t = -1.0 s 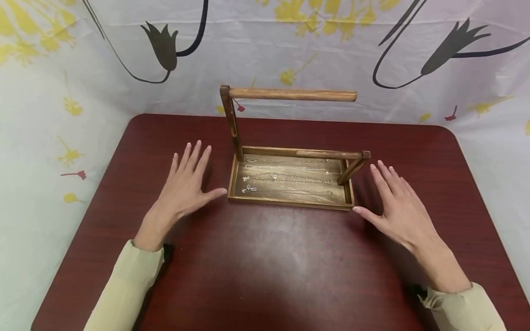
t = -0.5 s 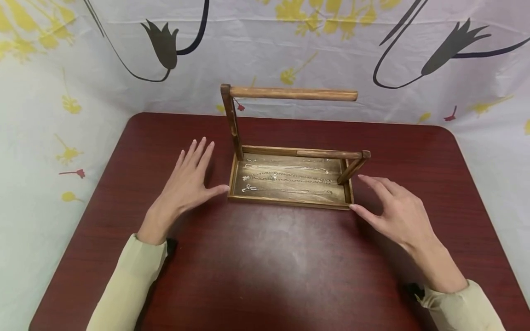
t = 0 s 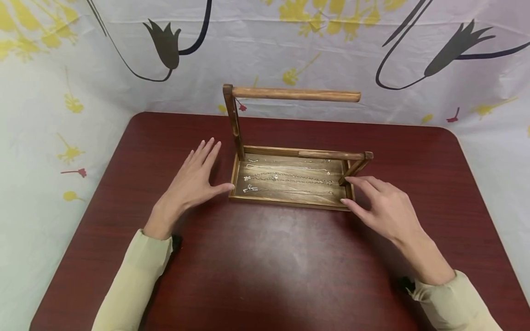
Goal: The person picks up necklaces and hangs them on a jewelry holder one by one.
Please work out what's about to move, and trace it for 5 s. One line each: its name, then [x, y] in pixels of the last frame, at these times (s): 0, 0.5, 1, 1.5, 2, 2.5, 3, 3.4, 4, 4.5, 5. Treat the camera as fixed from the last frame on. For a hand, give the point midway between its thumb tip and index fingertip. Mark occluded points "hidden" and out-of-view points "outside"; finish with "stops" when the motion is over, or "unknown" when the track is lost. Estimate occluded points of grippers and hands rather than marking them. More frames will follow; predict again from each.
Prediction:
right hand: [350, 190] [345, 189] [339, 189] [337, 187] [337, 191] [335, 192] [334, 194] [334, 191] [332, 191] stops

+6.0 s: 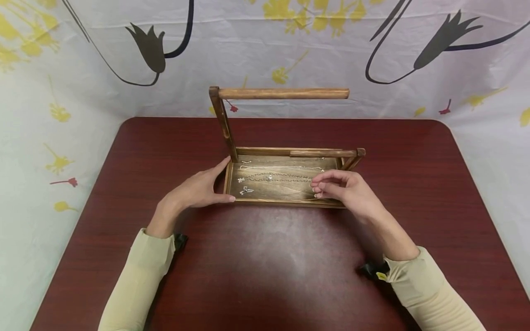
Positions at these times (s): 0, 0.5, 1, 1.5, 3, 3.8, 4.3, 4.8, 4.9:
thin silver necklace with link pendant: [282, 192] [287, 196] [291, 195] [299, 190] [325, 177] [350, 156] [359, 147] [374, 131] [380, 128]
right hand: [320, 184] [320, 181] [322, 178] [325, 175] [348, 153] [375, 130] [391, 114] [415, 92] [427, 85]

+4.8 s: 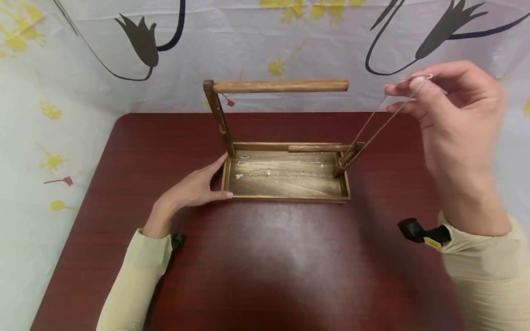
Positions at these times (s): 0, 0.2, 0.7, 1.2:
thin silver necklace with link pendant: [374, 125] [381, 122] [403, 95] hidden
right hand: [418, 83] [431, 75] [477, 29] unknown

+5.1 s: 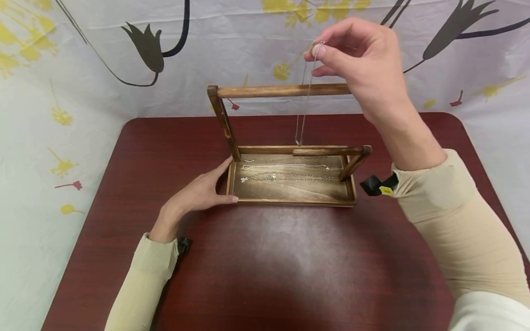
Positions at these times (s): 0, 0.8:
thin silver necklace with link pendant: [305, 98] [276, 100]
right hand: [321, 49] [284, 54]

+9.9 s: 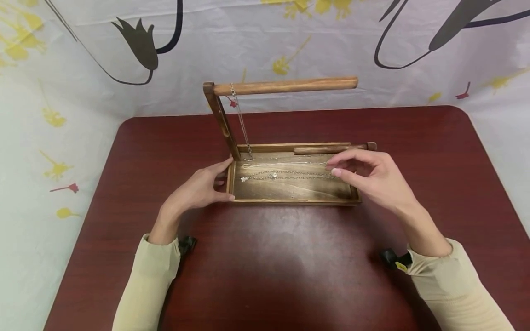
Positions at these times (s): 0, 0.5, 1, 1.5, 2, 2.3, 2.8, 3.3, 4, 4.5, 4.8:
right hand: [337, 169] [330, 172] [327, 172] [323, 170] [319, 171] stops

